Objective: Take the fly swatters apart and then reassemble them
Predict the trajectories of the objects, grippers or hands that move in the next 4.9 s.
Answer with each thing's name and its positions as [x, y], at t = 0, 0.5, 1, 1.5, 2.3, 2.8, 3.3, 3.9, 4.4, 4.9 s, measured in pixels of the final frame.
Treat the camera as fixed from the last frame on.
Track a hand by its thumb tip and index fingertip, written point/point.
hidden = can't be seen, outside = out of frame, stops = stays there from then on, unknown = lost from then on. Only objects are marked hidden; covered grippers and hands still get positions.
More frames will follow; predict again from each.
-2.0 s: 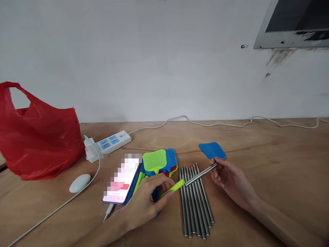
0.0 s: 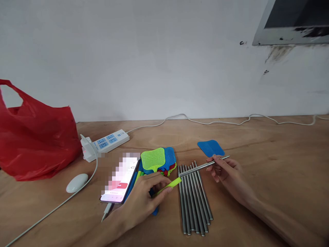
green swatter handle: [170, 187] [170, 194] [220, 216] [219, 217] [243, 218] [249, 224] [249, 225] [247, 218] stops
steel rod: [203, 166] [199, 181] [216, 173] [216, 173] [216, 172] [206, 193] [202, 196] [203, 190] [204, 191] [204, 194]
green swatter head: [153, 158] [153, 158] [154, 158] [159, 165] [161, 164] [164, 165] [166, 167] [165, 165] [164, 166] [167, 170]
left hand: [172, 187]/[173, 189] [175, 195]/[176, 195] [149, 174]/[156, 159] [159, 177]/[154, 157] [164, 175]/[157, 158] [168, 178]/[159, 160] [170, 181]/[161, 162] [163, 173]/[155, 154] [160, 169]/[158, 156] [163, 172]/[159, 161]
right hand: [214, 157]/[208, 162] [200, 178]/[192, 180] [212, 157]/[212, 172] [211, 157]/[214, 174] [207, 158]/[215, 174] [197, 186]/[186, 195] [197, 196]/[183, 194] [196, 189]/[186, 194] stops

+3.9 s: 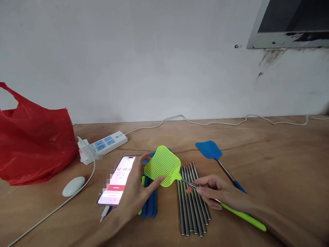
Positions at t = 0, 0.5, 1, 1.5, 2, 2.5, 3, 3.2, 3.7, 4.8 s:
green swatter handle: [243, 216] [246, 215] [241, 215] [238, 222] [229, 202] [231, 202] [232, 204] [232, 204] [234, 209] [234, 209]
steel rod: [201, 190] [202, 190] [202, 193] [199, 193] [212, 166] [212, 166] [214, 169] [214, 170] [208, 161] [208, 161]
green swatter head: [163, 166] [162, 167] [165, 171] [164, 168] [196, 137] [198, 142] [200, 147] stops
blue swatter handle: [154, 204] [154, 204] [154, 204] [154, 204] [154, 204] [154, 204] [154, 204] [154, 204] [150, 209] [169, 193]
steel rod: hidden hidden hidden hidden [202, 190] [202, 190] [202, 190] [202, 190] [202, 191] [210, 184]
left hand: [161, 174]/[153, 155] [158, 170]/[156, 157] [161, 173]/[157, 162] [159, 169]/[158, 157] [161, 177]/[167, 174] [157, 177]/[163, 177] [164, 180]/[154, 179] [164, 180]/[153, 180] [162, 183]/[151, 194] [174, 198]/[172, 193]
right hand: [194, 189]/[185, 194] [194, 189]/[184, 195] [193, 189]/[183, 195] [193, 185]/[185, 193] [207, 158]/[202, 160] [212, 167]/[208, 160] [211, 166]/[211, 165] [210, 166]/[210, 166] [200, 181]/[205, 185] [203, 176]/[212, 184]

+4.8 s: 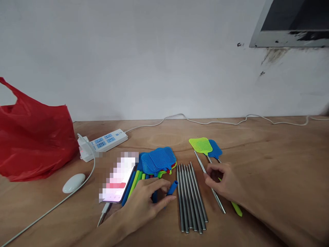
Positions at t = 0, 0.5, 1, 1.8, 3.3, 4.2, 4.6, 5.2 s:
blue swatter handle: [170, 191] [168, 192] [168, 193] [168, 198] [228, 198] [233, 209] [233, 212] [231, 212]
steel rod: [210, 183] [209, 168] [206, 170] [201, 185] [193, 168] [191, 183] [190, 186] [189, 185]
left hand: [174, 196]/[172, 191] [173, 194]/[173, 194] [173, 195]/[175, 194] [175, 203]/[176, 201] [161, 174]/[162, 171] [163, 176]/[161, 161] [163, 175]/[157, 161] [164, 175]/[156, 162]
right hand: [203, 175]/[212, 182] [208, 165]/[204, 167] [211, 160]/[199, 170] [196, 193]/[193, 186] [198, 172]/[193, 181] [194, 188]/[187, 183] [192, 192]/[187, 190] [191, 190]/[185, 191]

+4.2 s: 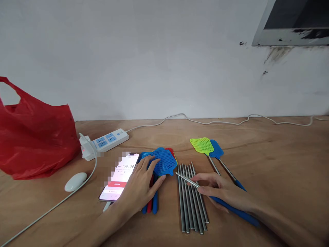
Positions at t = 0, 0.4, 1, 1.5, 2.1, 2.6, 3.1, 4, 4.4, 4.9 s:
blue swatter handle: [234, 210] [234, 212] [233, 213] [231, 213] [231, 209] [233, 212] [234, 207] [224, 212] [225, 214] [218, 218]
steel rod: [192, 183] [191, 186] [190, 185] [190, 185] [191, 180] [192, 184] [194, 177] [207, 172] [209, 173] [214, 174]
blue swatter head: [163, 161] [163, 161] [163, 163] [162, 163] [157, 158] [160, 163] [164, 156] [196, 138] [197, 139] [209, 141]
blue swatter head: hidden hidden hidden [154, 170] [160, 171] [148, 169] [160, 172] [163, 165] stops
left hand: [164, 176]/[161, 161] [164, 174]/[158, 160] [164, 174]/[157, 161] [164, 174]/[155, 158] [155, 158]/[151, 147] [159, 164]/[153, 150] [152, 156]/[151, 146] [160, 169]/[161, 173] [160, 169]/[161, 173] [161, 170]/[161, 177]
right hand: [195, 188]/[188, 183] [193, 192]/[187, 190] [192, 190]/[186, 191] [193, 189]/[187, 188] [194, 189]/[186, 181] [195, 191]/[185, 185] [197, 183]/[189, 182] [201, 163]/[201, 166] [202, 162]/[208, 168] [209, 157]/[207, 161]

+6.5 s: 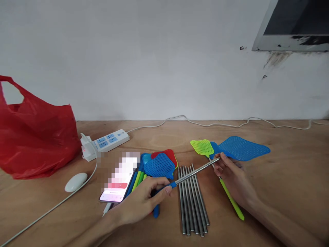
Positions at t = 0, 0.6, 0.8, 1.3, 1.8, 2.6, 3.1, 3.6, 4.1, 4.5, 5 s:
blue swatter handle: [163, 190] [165, 190] [167, 189] [248, 210] [233, 207] [235, 210] stops
steel rod: [196, 171] [189, 177] [191, 176] [220, 171] [212, 167] hidden hidden [215, 178] stops
blue swatter head: [243, 149] [223, 163] [226, 161] [203, 139] [199, 143] [199, 147] stops
blue swatter head: [160, 166] [160, 166] [160, 166] [164, 166] [162, 167] [179, 178] [194, 168] [197, 164] [200, 160] stops
blue swatter handle: [156, 211] [156, 211] [156, 211] [156, 211] [156, 211] [156, 211] [156, 211] [156, 211] [156, 211] [157, 201] [164, 193]
left hand: [173, 187]/[168, 199] [172, 189]/[171, 197] [173, 189]/[172, 196] [165, 177]/[165, 170] [162, 180]/[157, 162] [176, 200]/[171, 168] [159, 170]/[155, 168] [155, 172]/[148, 177] [164, 180]/[153, 183] [163, 188]/[153, 193] [164, 195]/[155, 202]
right hand: [221, 154]/[219, 158] [203, 166]/[195, 178] [204, 167]/[197, 179] [212, 155]/[212, 163] [209, 166]/[208, 159] [201, 175]/[195, 169] [204, 166]/[199, 165] [207, 163]/[203, 161] [210, 161]/[206, 158] [211, 163]/[207, 157] [210, 163]/[208, 158]

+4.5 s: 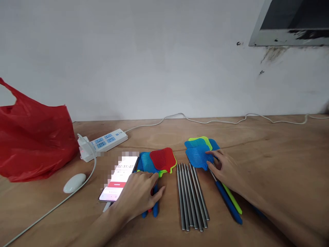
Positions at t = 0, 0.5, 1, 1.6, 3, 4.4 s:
blue swatter handle: [156, 199] [162, 191] [165, 192] [165, 192] [164, 192] [159, 191]
steel rod: [201, 192] [201, 192] [201, 193] [213, 194] [202, 173] [181, 171]
left hand: [162, 186]/[152, 191] [163, 193]/[155, 200] [167, 194]/[163, 197] [168, 194]/[163, 199] [170, 193]/[166, 195] [167, 188]/[170, 186]
right hand: [209, 160]/[206, 154] [209, 160]/[206, 156] [200, 184]/[200, 186] [205, 181]/[211, 185] [210, 160]/[207, 170] [204, 167]/[198, 155]

